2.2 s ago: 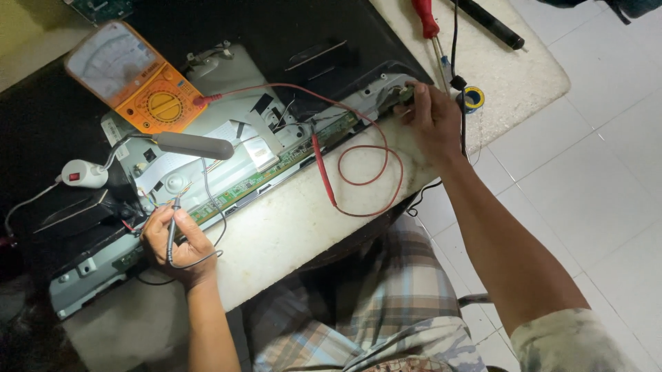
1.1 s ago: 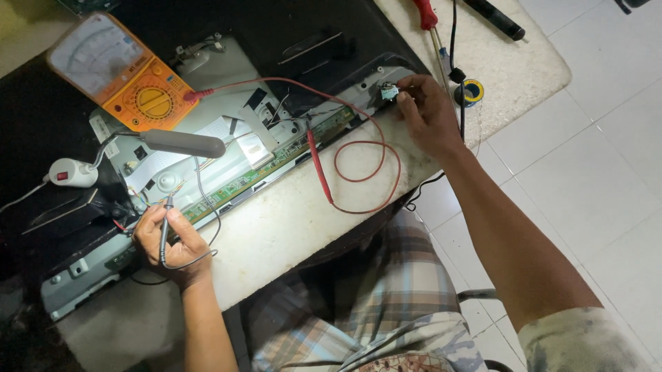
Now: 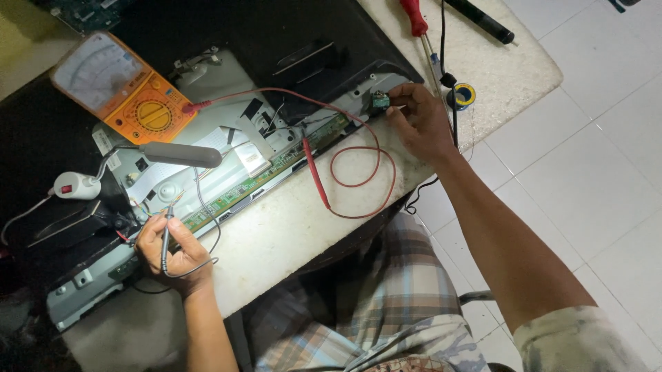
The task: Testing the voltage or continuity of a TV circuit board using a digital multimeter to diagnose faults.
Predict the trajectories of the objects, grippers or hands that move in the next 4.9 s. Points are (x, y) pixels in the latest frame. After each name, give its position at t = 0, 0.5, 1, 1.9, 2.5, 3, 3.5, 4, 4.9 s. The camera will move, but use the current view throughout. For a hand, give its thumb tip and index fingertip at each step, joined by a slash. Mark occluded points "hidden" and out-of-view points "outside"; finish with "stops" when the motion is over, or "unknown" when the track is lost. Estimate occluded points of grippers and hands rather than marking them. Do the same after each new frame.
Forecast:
small green button board: (380, 101) (380, 101) (380, 100) (380, 101) (381, 101) (380, 101) (381, 102) (380, 101) (391, 89)
right hand: (390, 103)/(390, 92) (390, 104)/(389, 91) (389, 106)/(390, 93) (389, 105)/(389, 92) (389, 106)/(391, 93) (389, 107)/(391, 94) (389, 107)/(391, 94) (389, 108)/(392, 95) (399, 92)/(389, 94)

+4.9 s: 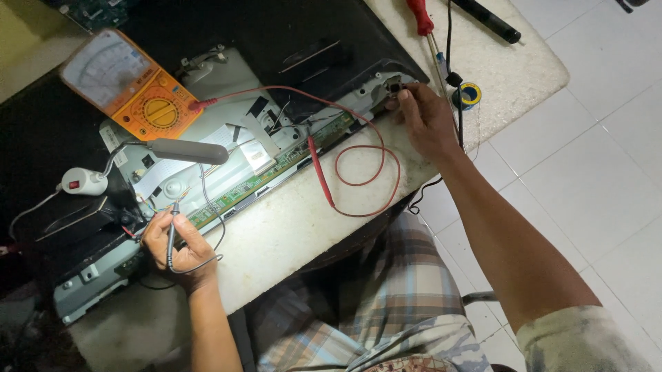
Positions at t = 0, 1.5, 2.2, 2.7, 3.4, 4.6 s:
right hand: (403, 90)/(394, 92) (397, 95)/(397, 94) (399, 99)/(405, 80) (388, 108)/(403, 81) (389, 106)/(406, 86) (389, 106)/(402, 88)

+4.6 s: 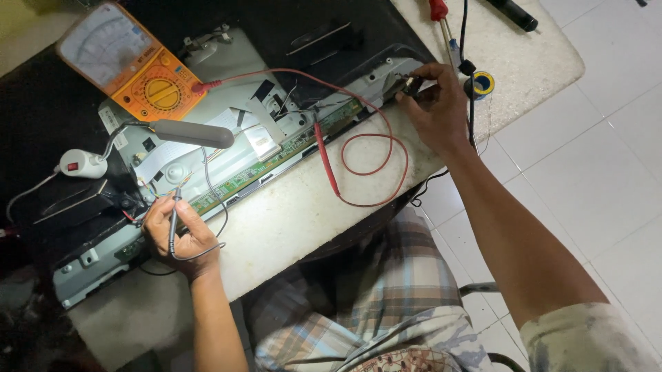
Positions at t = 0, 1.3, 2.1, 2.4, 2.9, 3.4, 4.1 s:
black multimeter probe: (174, 215) (174, 215) (195, 209) (189, 210) stops
right hand: (399, 94)/(414, 75) (428, 82)/(421, 71) (415, 91)/(426, 75) (419, 95)/(423, 85) (411, 86)/(418, 82) stops

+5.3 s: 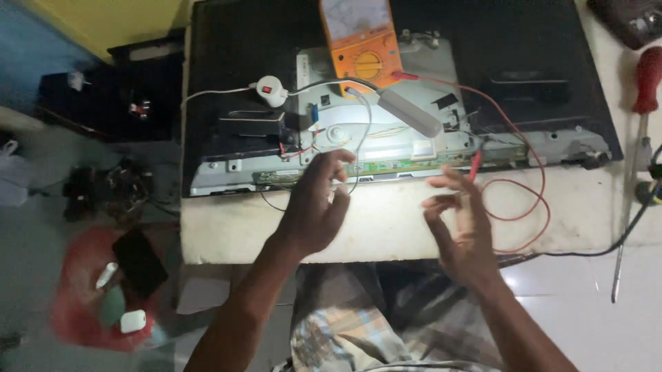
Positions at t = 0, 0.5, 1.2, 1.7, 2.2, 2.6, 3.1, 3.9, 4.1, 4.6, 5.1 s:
white gooseneck LED lamp: (341, 82) (341, 82) (339, 76) (400, 57) (441, 171) (431, 167) (417, 165) (414, 162) (415, 161) (414, 160) (410, 159)
left hand: (339, 186)/(354, 157) (333, 122)/(340, 98) (286, 95)/(282, 97) (320, 121)/(302, 122) (374, 203)/(351, 214) (365, 196)/(352, 196) (361, 190)/(349, 190) (357, 200)/(329, 186) (358, 196)/(337, 187) (355, 193)/(335, 188) (351, 189)/(335, 187)
right hand: (427, 209)/(447, 166) (410, 223)/(428, 185) (416, 220)/(422, 203) (476, 173)/(509, 143) (623, 179)/(558, 157) (550, 148)/(538, 141) (550, 156)/(556, 132) (528, 163)/(542, 141) (536, 164)/(546, 143) (528, 166)/(533, 144) (523, 166)/(528, 145)

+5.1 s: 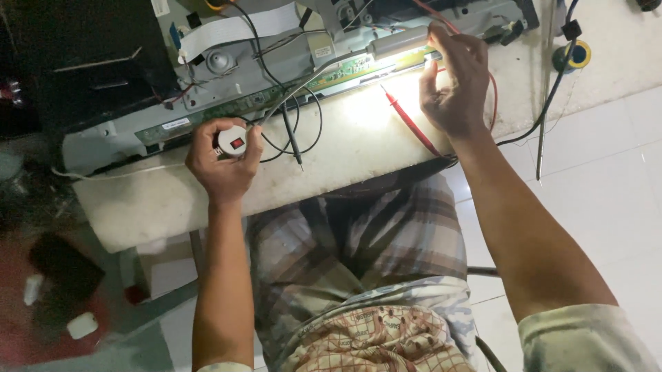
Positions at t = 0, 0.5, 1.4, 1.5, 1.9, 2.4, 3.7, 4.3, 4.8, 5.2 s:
white gooseneck LED lamp: (311, 76) (306, 79) (307, 81) (308, 81) (308, 80) (300, 79) (287, 81) (284, 81) (268, 88) (267, 91)
left hand: (254, 127)/(233, 129) (249, 126)/(229, 127) (247, 128)/(230, 131) (249, 129)/(231, 133) (248, 131)/(226, 132) (240, 129)/(212, 126) (221, 128)/(196, 131) (219, 129)/(195, 132) (206, 133)/(182, 138) (207, 137)/(183, 141)
right hand: (437, 59)/(433, 29) (422, 67)/(425, 32) (427, 70)/(428, 32) (427, 70)/(429, 32) (431, 72)/(432, 35) (418, 78)/(424, 32) (408, 90)/(403, 33) (406, 92)/(401, 34) (385, 88)/(386, 30) (386, 92)/(387, 39)

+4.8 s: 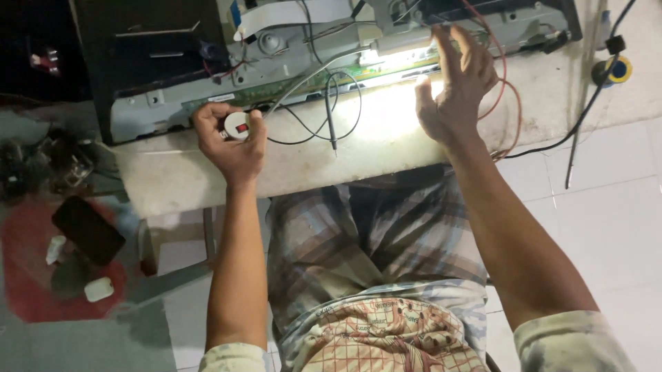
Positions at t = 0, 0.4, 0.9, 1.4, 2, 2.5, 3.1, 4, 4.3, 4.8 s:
black multimeter probe: (331, 124) (331, 124) (331, 124) (331, 124) (331, 124) (331, 124) (331, 124) (331, 124) (314, 133) (295, 162)
white gooseneck LED lamp: (314, 73) (314, 76) (315, 75) (313, 76) (314, 75) (313, 75) (313, 76) (290, 76) (289, 74) (291, 86)
red multimeter probe: (443, 129) (443, 129) (443, 129) (443, 129) (443, 129) (443, 129) (443, 129) (443, 129) (443, 129) (472, 137)
left hand: (251, 111)/(228, 113) (251, 115)/(229, 116) (252, 115)/(230, 116) (251, 115)/(230, 116) (251, 114)/(230, 116) (252, 114)/(230, 116) (250, 114)/(229, 117) (228, 118)/(203, 121) (226, 119)/(196, 121) (228, 124)/(199, 123)
right hand: (424, 86)/(435, 28) (425, 89)/(435, 37) (426, 91)/(435, 36) (425, 91)/(434, 38) (426, 91)/(433, 38) (426, 91)/(433, 38) (426, 90)/(433, 37) (376, 98)/(387, 68) (311, 142)/(307, 108) (395, 108)/(395, 99)

